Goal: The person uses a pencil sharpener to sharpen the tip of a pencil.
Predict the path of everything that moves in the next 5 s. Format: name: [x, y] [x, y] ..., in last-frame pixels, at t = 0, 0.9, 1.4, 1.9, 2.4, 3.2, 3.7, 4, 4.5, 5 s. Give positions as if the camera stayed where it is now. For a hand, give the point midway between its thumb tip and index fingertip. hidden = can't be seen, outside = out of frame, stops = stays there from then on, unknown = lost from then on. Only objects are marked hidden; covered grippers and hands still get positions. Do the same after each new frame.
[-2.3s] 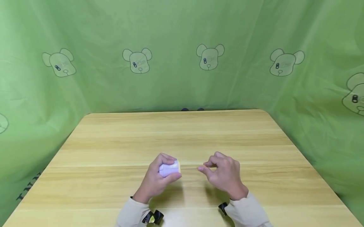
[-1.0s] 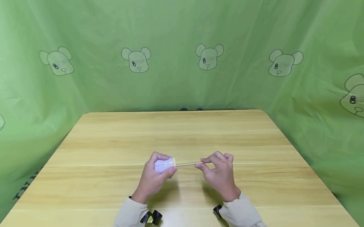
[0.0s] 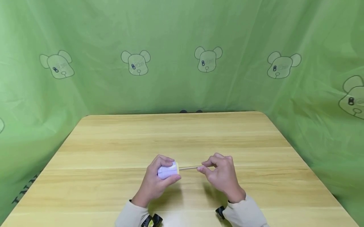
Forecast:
purple pencil sharpener: [168, 170] [168, 171] [166, 167] [166, 168] [168, 169] [166, 167] [166, 168] [165, 169] [165, 169] [162, 165]
left hand: [185, 170] [186, 171] [183, 165] [183, 167] [184, 169] [182, 167] [182, 167] [182, 167] [182, 169] [178, 162]

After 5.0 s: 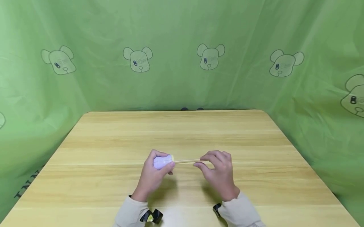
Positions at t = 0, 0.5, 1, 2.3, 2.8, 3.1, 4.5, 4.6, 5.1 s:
purple pencil sharpener: [164, 162] [166, 165] [166, 164] [168, 166] [168, 166] [169, 168] [166, 164] [166, 164] [170, 169]
thin yellowish pencil: [194, 161] [196, 165] [196, 163] [197, 164] [198, 166] [199, 167] [196, 163] [196, 163] [200, 170]
left hand: [180, 160] [183, 163] [183, 162] [184, 165] [184, 166] [186, 168] [183, 162] [183, 162] [186, 168]
right hand: [206, 161] [206, 165] [208, 164] [209, 165] [210, 168] [212, 170] [208, 163] [208, 164] [210, 171]

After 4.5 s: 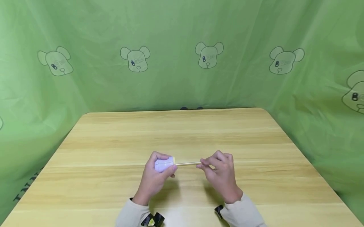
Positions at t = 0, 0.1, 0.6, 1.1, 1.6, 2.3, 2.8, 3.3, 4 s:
thin yellowish pencil: [195, 163] [195, 163] [199, 170] [195, 161] [194, 163] [198, 170] [193, 161] [196, 162] [198, 168]
left hand: [182, 162] [182, 163] [185, 169] [181, 163] [181, 163] [185, 170] [180, 161] [183, 164] [184, 168]
right hand: [207, 164] [207, 164] [209, 171] [207, 160] [205, 163] [206, 172] [205, 160] [208, 163] [207, 169]

